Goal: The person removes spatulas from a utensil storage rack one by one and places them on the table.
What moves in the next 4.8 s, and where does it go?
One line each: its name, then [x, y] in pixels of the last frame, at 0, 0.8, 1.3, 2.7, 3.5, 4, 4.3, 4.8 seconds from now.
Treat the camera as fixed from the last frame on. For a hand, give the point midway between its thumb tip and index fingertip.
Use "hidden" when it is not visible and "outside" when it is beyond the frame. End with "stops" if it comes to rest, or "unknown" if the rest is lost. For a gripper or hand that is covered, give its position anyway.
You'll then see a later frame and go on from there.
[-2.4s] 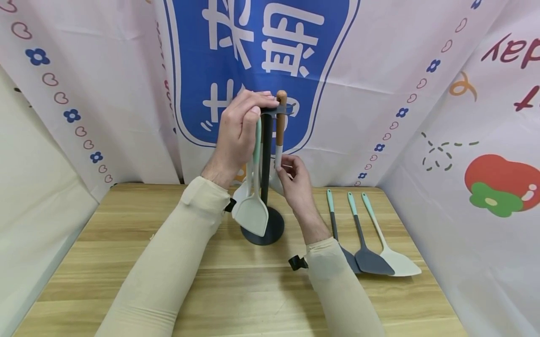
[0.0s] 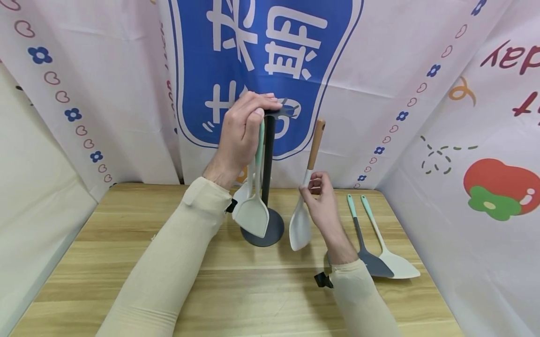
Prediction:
white spatula with wooden handle: [305, 185] [315, 201] [316, 210] [318, 222] [316, 232] stops
right hand: [297, 183] [312, 186] [312, 194] [313, 208] [310, 217] [311, 220] [310, 217] [302, 205]

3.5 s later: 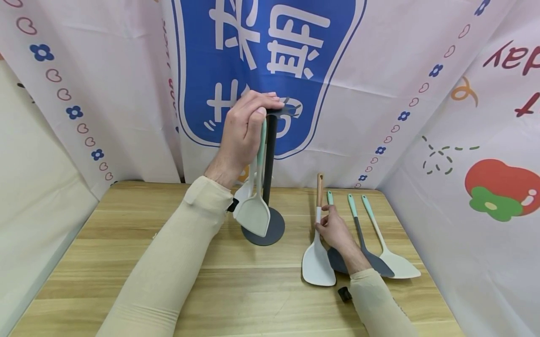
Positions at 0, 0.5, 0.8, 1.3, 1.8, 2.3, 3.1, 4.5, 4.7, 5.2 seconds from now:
right hand: [311, 216] [312, 219] [311, 216] [303, 205] [289, 196] [279, 191] [262, 181] [254, 185] stops

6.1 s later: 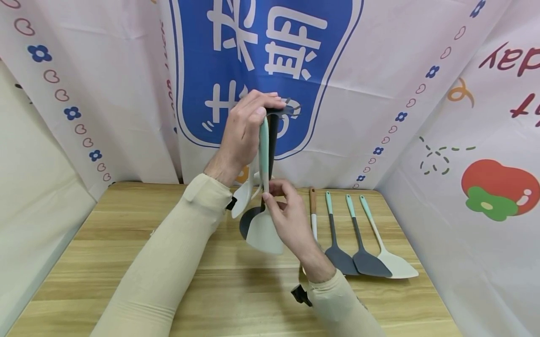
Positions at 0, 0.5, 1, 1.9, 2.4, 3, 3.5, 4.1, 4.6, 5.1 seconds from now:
cream spatula with mint handle: [266, 185] [282, 185] [292, 191] [295, 207] [293, 218] [295, 223] [295, 227] [294, 231] stops
right hand: [256, 189] [272, 190] [281, 194] [286, 208] [285, 216] [287, 219] stops

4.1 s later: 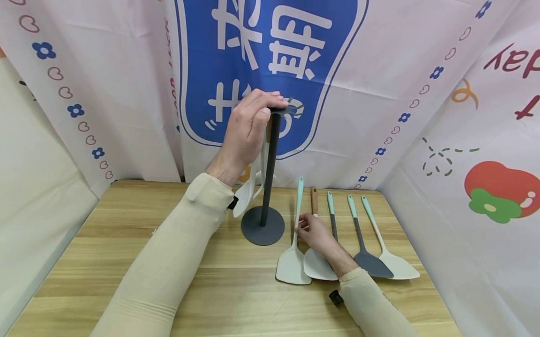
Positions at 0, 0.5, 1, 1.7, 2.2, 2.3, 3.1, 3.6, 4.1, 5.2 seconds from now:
right hand: [289, 224] [289, 225] [289, 221] [279, 198] [272, 176] [271, 173] [258, 172] stops

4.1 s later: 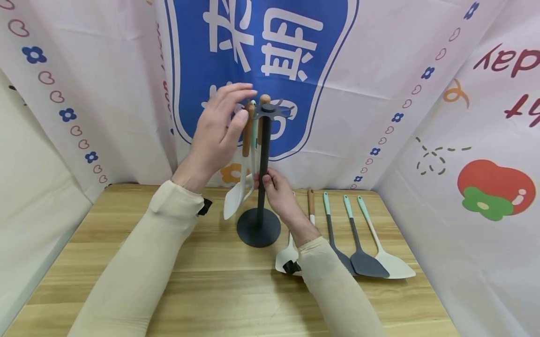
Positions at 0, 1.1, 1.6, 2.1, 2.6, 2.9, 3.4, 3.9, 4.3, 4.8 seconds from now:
white spatula with wooden handle: [245, 165] [245, 165] [245, 165] [244, 165] [243, 165] [240, 165] [229, 164] [221, 174] [220, 186] [220, 199]
left hand: [243, 104] [228, 160] [235, 173] [238, 175] [235, 176] [232, 175] [224, 175] [216, 182] [215, 190] [216, 200]

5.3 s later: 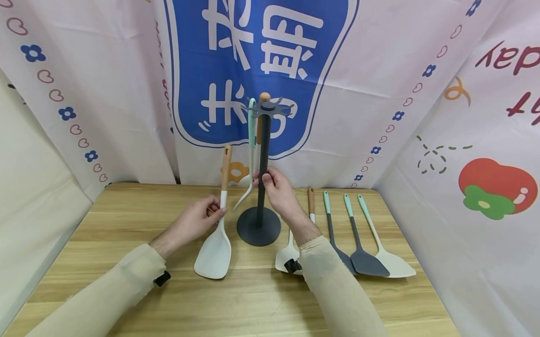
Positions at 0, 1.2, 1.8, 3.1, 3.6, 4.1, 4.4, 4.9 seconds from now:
white spatula with wooden handle: [222, 213] [223, 231] [226, 236] stops
left hand: [218, 210] [219, 226] [221, 231] [217, 204] [216, 189] [216, 176] [221, 169] [233, 160]

